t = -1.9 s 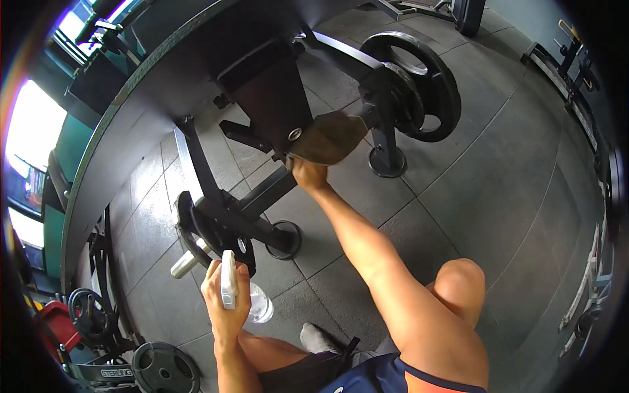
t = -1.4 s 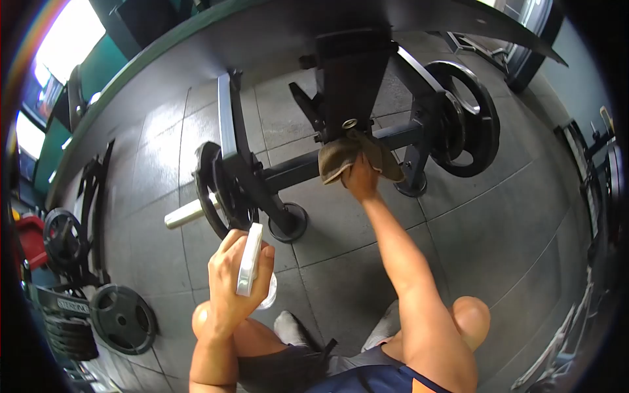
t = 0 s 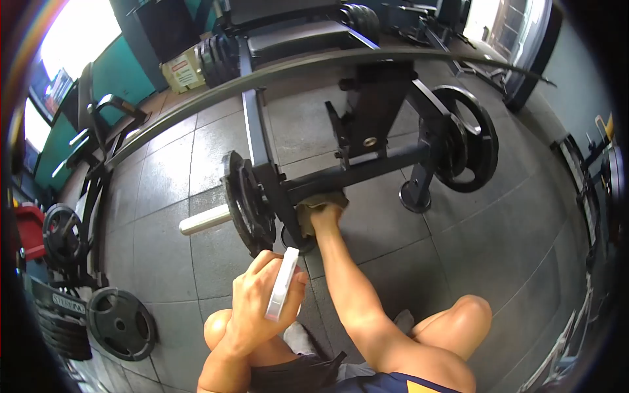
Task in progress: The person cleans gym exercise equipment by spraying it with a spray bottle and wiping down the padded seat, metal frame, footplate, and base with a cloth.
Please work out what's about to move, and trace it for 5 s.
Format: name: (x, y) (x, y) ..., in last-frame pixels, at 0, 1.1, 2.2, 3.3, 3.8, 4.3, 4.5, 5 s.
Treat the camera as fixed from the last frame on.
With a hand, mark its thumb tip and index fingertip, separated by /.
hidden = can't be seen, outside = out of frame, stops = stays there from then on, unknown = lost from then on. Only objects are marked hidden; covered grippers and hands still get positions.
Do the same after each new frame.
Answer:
clear spray bottle with white trigger: (281, 293) (300, 268) (323, 266) (352, 245) (308, 292) (271, 301) (259, 290) (239, 280)
brown cleaning cloth: (319, 208) (405, 153) (412, 152) (433, 111) (441, 159) (261, 152) (260, 134) (266, 153)
left hand: (302, 277)/(296, 276) (318, 248)/(312, 252) (340, 247)/(331, 249) (367, 228)/(358, 232) (332, 275)/(319, 273) (290, 304)/(279, 282) (275, 292)/(264, 271) (257, 290)/(238, 262)
right hand: (334, 193)/(324, 188) (383, 135)/(390, 126) (399, 138)/(401, 138) (424, 95)/(427, 93) (452, 156)/(445, 152) (243, 154)/(252, 147) (242, 125)/(243, 113) (246, 129)/(252, 104)

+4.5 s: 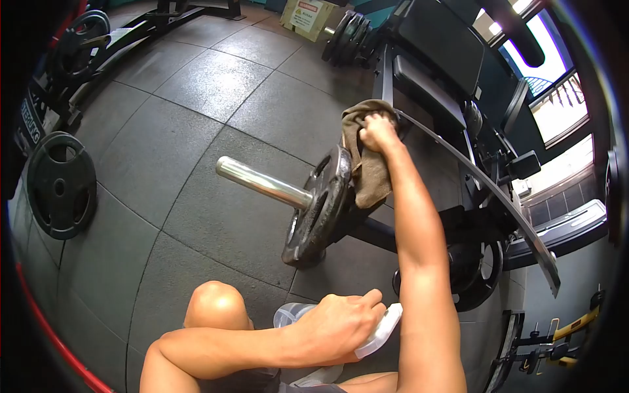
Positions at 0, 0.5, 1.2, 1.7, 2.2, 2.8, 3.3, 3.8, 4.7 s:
clear spray bottle with white trigger: (339, 327) (321, 308) (339, 314) (345, 333) (355, 347) (360, 374) (374, 377) (390, 365) (415, 345)
brown cleaning cloth: (368, 152) (369, 178) (369, 183) (363, 207) (357, 209) (382, 246) (380, 245) (446, 270) (408, 270)
left hand: (356, 336)/(367, 318) (337, 326)/(346, 296) (357, 325)/(365, 300) (362, 343)/(373, 319) (383, 353)/(384, 336) (373, 384)/(389, 365) (387, 369)/(391, 361) (401, 358)/(402, 354) (423, 338)/(416, 335)
right hand: (364, 132)/(368, 120) (375, 146)/(393, 129) (359, 167)/(364, 164) (352, 237)/(352, 224) (337, 239)/(355, 223) (371, 226)/(386, 212) (373, 237)/(387, 228) (445, 261)/(453, 258) (424, 272)/(422, 271)

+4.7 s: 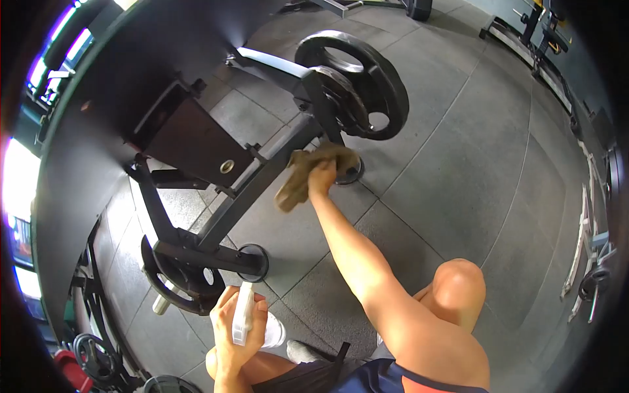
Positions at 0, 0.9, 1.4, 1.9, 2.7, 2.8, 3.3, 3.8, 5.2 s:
clear spray bottle with white trigger: (255, 322) (273, 291) (273, 301) (291, 280) (309, 260) (313, 238) (331, 206) (340, 218) (312, 308)
brown cleaning cloth: (310, 172) (323, 185) (370, 170) (355, 165) (364, 174) (365, 177) (367, 178) (362, 168) (348, 190)
left hand: (264, 303)/(259, 305) (279, 275)/(273, 280) (284, 286)/(273, 289) (299, 268)/(293, 272) (321, 242)/(313, 242) (323, 215)/(316, 216) (347, 179)/(336, 183) (349, 200)/(342, 201) (327, 302)/(322, 299)
right hand: (322, 153)/(324, 151) (314, 177)/(316, 179) (366, 150)/(369, 150) (347, 155)/(346, 153) (360, 168)/(356, 164) (361, 171)/(358, 167) (364, 168)/(363, 164) (357, 141)/(352, 144) (322, 172)/(327, 162)

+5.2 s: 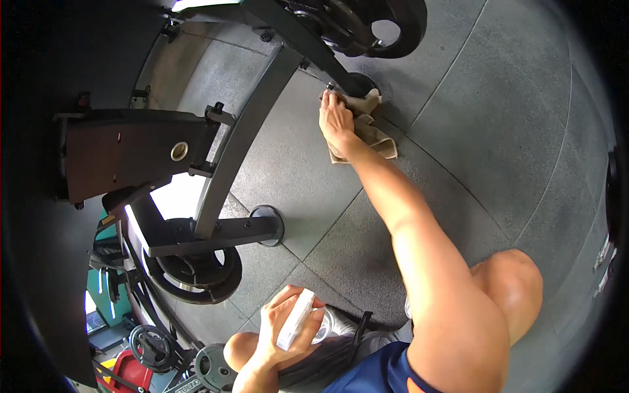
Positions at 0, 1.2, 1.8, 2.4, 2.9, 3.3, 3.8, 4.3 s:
clear spray bottle with white trigger: (307, 322) (316, 332) (309, 324) outside outside (180, 379) (205, 361) (260, 319)
brown cleaning cloth: (362, 126) (371, 138) (374, 104) (271, 184) (217, 233) (282, 212) (290, 225) (279, 220)
left hand: (325, 313)/(320, 307) (344, 324)/(342, 315) (330, 317)/(328, 309) outside outside/(179, 389) (171, 373)/(175, 370) (198, 352)/(200, 352) (251, 304)/(252, 302)
right hand: (324, 108)/(330, 94) (345, 119)/(349, 113) (357, 83)/(351, 79) (283, 155)/(269, 152) (208, 236)/(212, 223) (263, 202)/(265, 196) (272, 222)/(273, 215) (278, 210)/(271, 202)

